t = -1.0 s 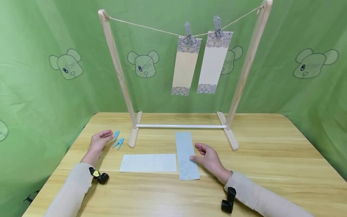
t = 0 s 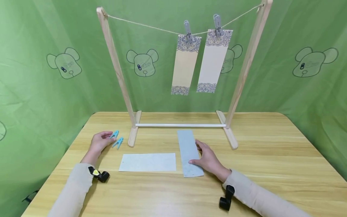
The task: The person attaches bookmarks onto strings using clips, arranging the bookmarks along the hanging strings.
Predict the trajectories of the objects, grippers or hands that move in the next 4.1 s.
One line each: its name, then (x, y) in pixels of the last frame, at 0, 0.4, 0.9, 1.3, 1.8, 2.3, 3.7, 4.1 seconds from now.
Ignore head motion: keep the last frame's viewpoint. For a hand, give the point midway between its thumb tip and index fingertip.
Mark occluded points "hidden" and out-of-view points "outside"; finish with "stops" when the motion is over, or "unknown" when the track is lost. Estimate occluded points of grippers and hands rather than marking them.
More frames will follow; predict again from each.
blue-gray paper bookmark: (190, 153) (189, 152) (190, 149) (192, 149) (191, 148) (180, 126) (165, 75) (165, 73)
turquoise plastic clip: (114, 134) (114, 135) (114, 135) (113, 131) (111, 121) (119, 96) (145, 30) (150, 20)
left hand: (123, 135) (123, 135) (122, 138) (121, 134) (119, 120) (124, 96) (147, 24) (153, 15)
right hand: (201, 149) (201, 150) (204, 147) (206, 145) (206, 144) (198, 127) (184, 85) (183, 82)

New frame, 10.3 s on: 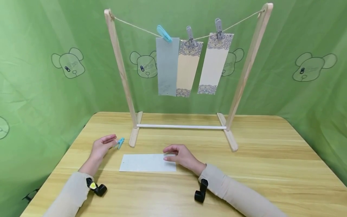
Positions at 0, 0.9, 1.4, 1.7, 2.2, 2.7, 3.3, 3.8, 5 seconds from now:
pale white paper bookmark: (148, 163) (148, 163) (149, 162) (151, 161) (152, 154) (152, 129) (147, 98) (143, 78) (143, 69)
turquoise plastic clip: (120, 143) (119, 142) (119, 142) (119, 143) (116, 131) (118, 107) (121, 66) (130, 28) (139, 18)
left hand: (126, 137) (128, 143) (128, 143) (128, 144) (123, 133) (125, 103) (127, 62) (135, 22) (144, 9)
right hand: (172, 154) (170, 158) (171, 158) (170, 159) (173, 150) (175, 134) (169, 111) (164, 94) (161, 86)

